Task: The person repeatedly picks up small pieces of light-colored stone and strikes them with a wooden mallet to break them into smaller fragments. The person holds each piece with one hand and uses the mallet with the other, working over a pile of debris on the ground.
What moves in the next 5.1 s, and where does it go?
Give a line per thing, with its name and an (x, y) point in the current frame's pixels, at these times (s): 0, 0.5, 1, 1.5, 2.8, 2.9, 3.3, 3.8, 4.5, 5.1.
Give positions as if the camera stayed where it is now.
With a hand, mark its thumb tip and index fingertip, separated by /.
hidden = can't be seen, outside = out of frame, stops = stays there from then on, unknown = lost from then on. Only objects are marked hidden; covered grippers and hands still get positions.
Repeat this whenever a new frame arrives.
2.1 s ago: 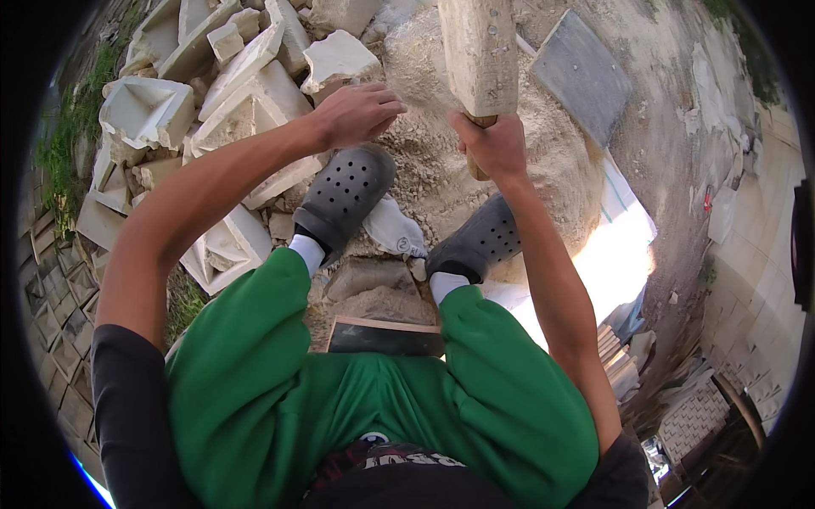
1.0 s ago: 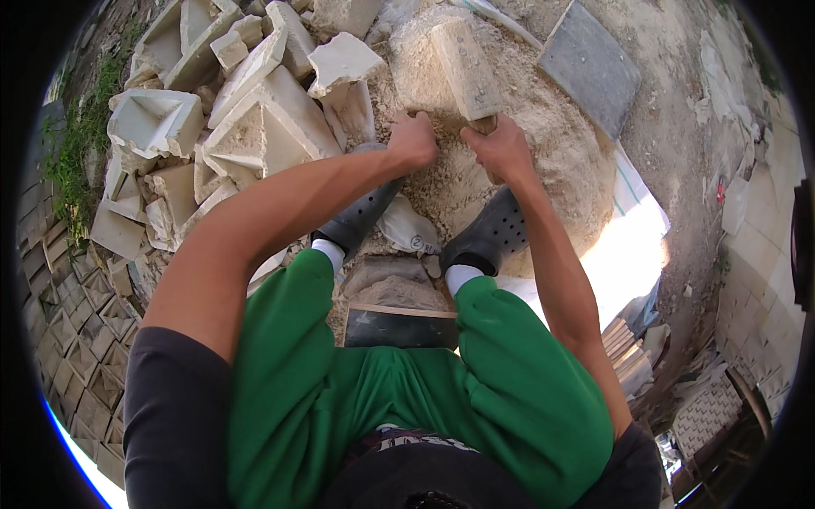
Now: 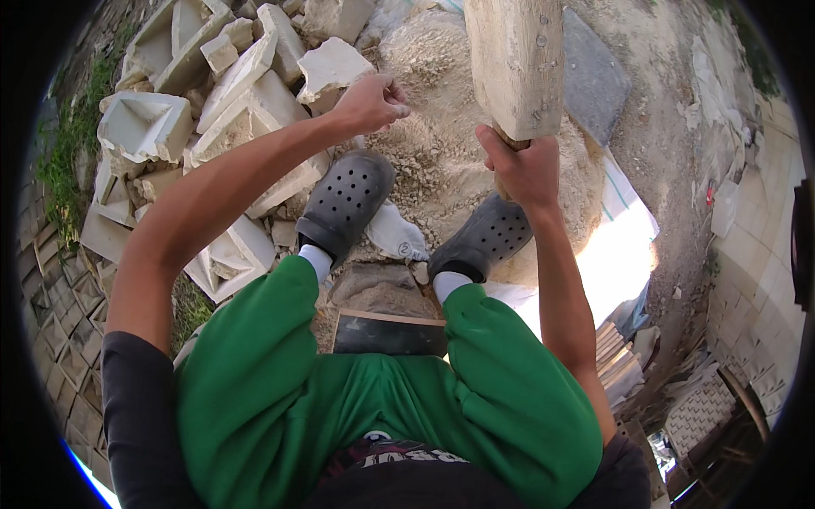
wooden mallet: (516, 79) (478, 56) (483, 54) (496, 51) (458, 81) (470, 81) (524, 69) (531, 57) (471, 61) (445, 57)
left hand: (406, 110)/(401, 103) (400, 110)/(386, 109) (405, 111)/(397, 74) (406, 96)/(405, 69) (410, 72)/(402, 59) (414, 69)/(403, 61) (423, 47)/(419, 28) (457, 48)/(488, 34) (395, 71)/(404, 41) (401, 93)/(403, 58)
right hand: (480, 130)/(489, 127) (464, 116)/(475, 118) (466, 116)/(479, 119) (473, 110)/(483, 120) (451, 139)/(459, 140) (462, 139)/(469, 144) (497, 118)/(503, 122) (505, 107)/(509, 113) (455, 117)/(471, 112) (448, 110)/(462, 112)

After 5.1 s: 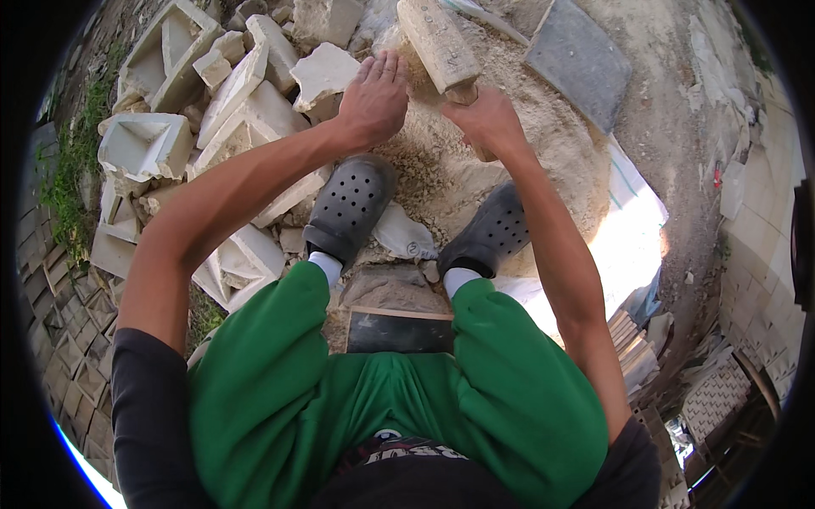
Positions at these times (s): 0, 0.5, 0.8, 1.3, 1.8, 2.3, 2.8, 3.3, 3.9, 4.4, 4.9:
wooden mallet: (441, 53) (447, 66) (463, 74) (452, 81) (472, 103) (476, 116) (467, 112) (460, 111) (487, 107) (522, 70) (494, 55)
left hand: (399, 92)/(398, 57) (403, 136)/(413, 96) (393, 150)/(399, 106) (405, 159)/(405, 111) (371, 120)/(368, 92) (367, 125)/(367, 121) (379, 135)/(381, 124) (368, 140)/(369, 132) (413, 111)/(407, 104) (410, 76)/(406, 63) (411, 82)/(408, 71)
right hand: (448, 108)/(462, 108) (451, 122)/(466, 118) (450, 133)/(465, 121) (451, 144)/(465, 132) (468, 162)/(486, 159) (465, 171)/(477, 170) (460, 167)/(472, 163) (459, 166)/(471, 160) (471, 162)/(477, 163) (493, 125)/(501, 131) (473, 116)/(483, 122)

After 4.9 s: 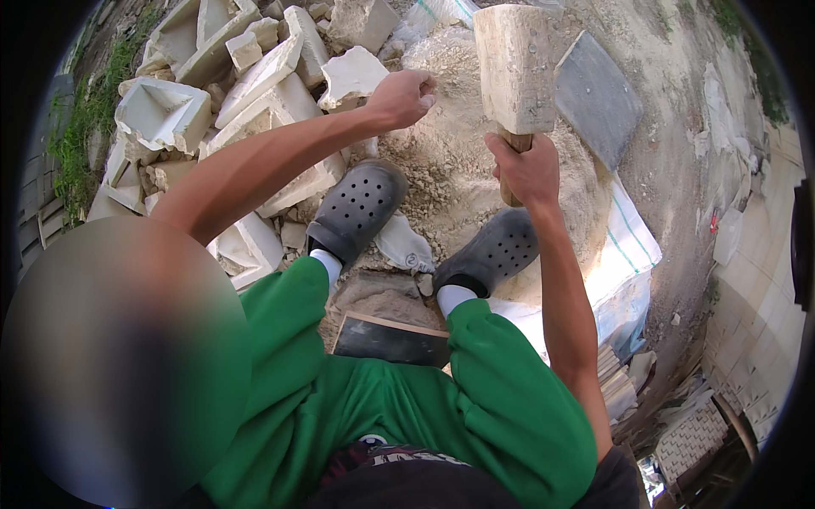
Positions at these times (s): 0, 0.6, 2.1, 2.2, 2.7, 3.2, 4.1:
wooden mallet: (514, 83) (503, 74) (490, 78) (470, 99) (476, 111) (549, 136) (565, 154)
left hand: (432, 98)/(430, 86) (418, 117)/(414, 114) (400, 139)/(392, 133) (401, 139)/(394, 133) (406, 137)/(400, 133) (464, 105)/(444, 54) (511, 152)/(520, 108)
right hand: (487, 138)/(496, 146) (467, 131)/(477, 133) (455, 142)/(466, 139) (454, 147)/(465, 151) (464, 155)/(474, 156) (514, 172)/(519, 186) (533, 189)/(534, 202)

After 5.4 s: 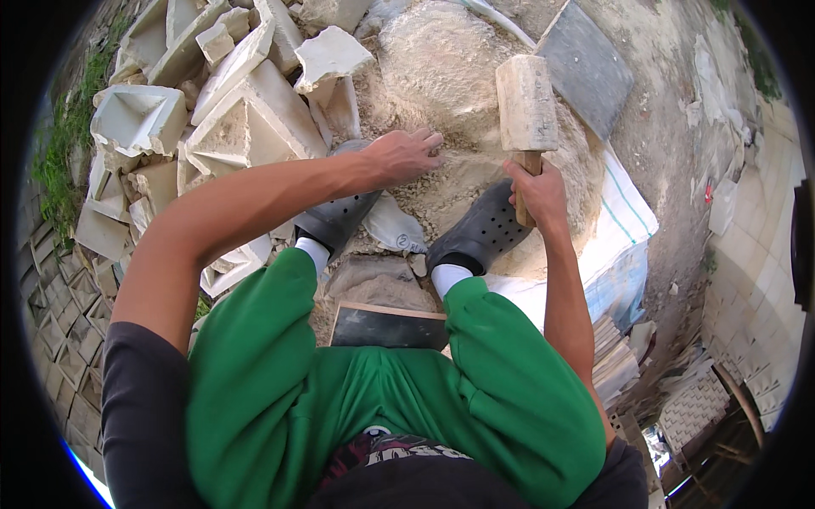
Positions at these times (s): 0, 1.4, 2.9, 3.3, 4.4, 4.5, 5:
wooden mallet: (527, 115) (527, 103) (462, 80) (502, 56) (460, 75) (467, 75) (460, 87)
left hand: (422, 165)/(437, 159) (414, 65)/(426, 39) (408, 76)/(408, 61) (414, 64)/(418, 44) (382, 39)/(389, 15) (371, 31)/(378, 9) (386, 27)/(382, 20)
right hand: (507, 163)/(515, 171) (504, 156)/(511, 163) (445, 132)/(456, 137) (471, 117)/(479, 124) (450, 135)/(460, 137) (449, 136)/(461, 134) (440, 147)/(454, 148)

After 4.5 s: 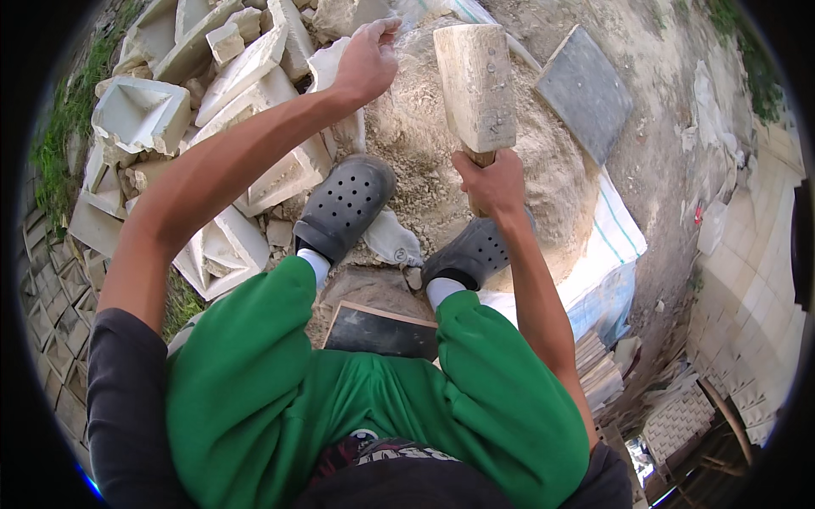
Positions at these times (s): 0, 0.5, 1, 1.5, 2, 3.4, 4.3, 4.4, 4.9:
wooden mallet: (476, 97) (469, 108) (487, 109) (510, 92) (486, 80) (546, 152) (536, 148) (535, 143) (529, 135)
broken white stone chunk: (326, 66) (326, 66) (326, 66) (326, 66) (326, 66) (326, 66) (326, 66) (326, 66) (343, 56)
left hand: (385, 44)/(394, 21) (401, 42)/(397, 33) (387, 34)/(391, 30) (402, 39)/(404, 28) (390, 16)/(394, 4) (465, 103)/(436, 61) (413, 114)/(433, 76) (362, 97)/(376, 54) (346, 76)/(359, 37)
right hand: (455, 156)/(465, 154) (445, 166)/(457, 167) (458, 168)/(466, 161) (469, 148)/(480, 138) (461, 135)/(474, 131) (508, 179)/(507, 187) (506, 178)/(506, 188) (506, 178)/(505, 188) (500, 171)/(502, 180)

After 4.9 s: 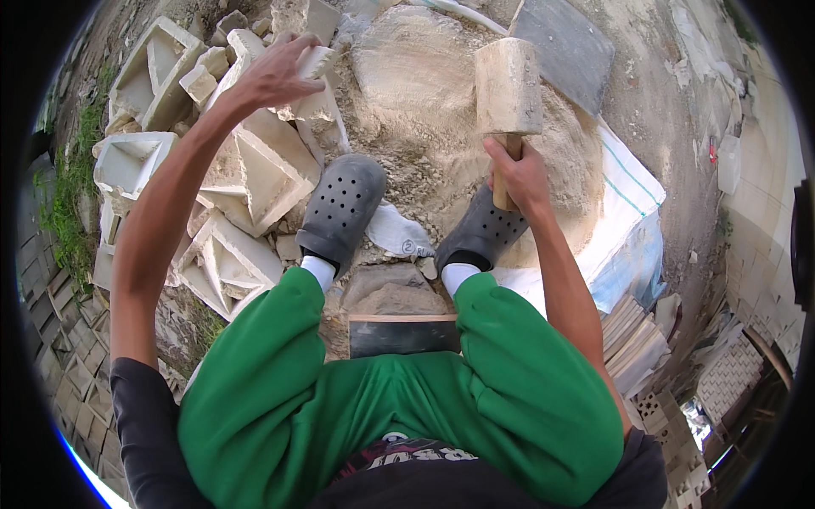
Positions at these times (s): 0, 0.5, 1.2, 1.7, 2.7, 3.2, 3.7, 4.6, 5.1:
wooden mallet: (508, 99) (506, 99) (525, 68) (542, 41) (437, 56) (435, 71) (489, 41) (476, 47) (452, 67)
broken white stone chunk: (307, 69) (395, 58) (397, 61) (389, 64) (384, 70) (384, 69) (388, 68) (381, 73) (373, 77)
left hand: (314, 85)/(318, 47) (399, 74)/(363, 27) (389, 93)/(369, 51) (384, 94)/(363, 40) (378, 96)/(356, 34) (378, 93)/(358, 28) (381, 94)/(360, 26) (373, 97)/(356, 33) (370, 99)/(350, 36)
right hand: (486, 142)/(493, 151) (484, 142)/(491, 153) (448, 123)/(454, 109) (484, 98)/(490, 88) (438, 119)/(455, 116) (431, 131)/(440, 122) (440, 94)/(448, 89) (466, 117)/(478, 113) (452, 129)/(461, 126)

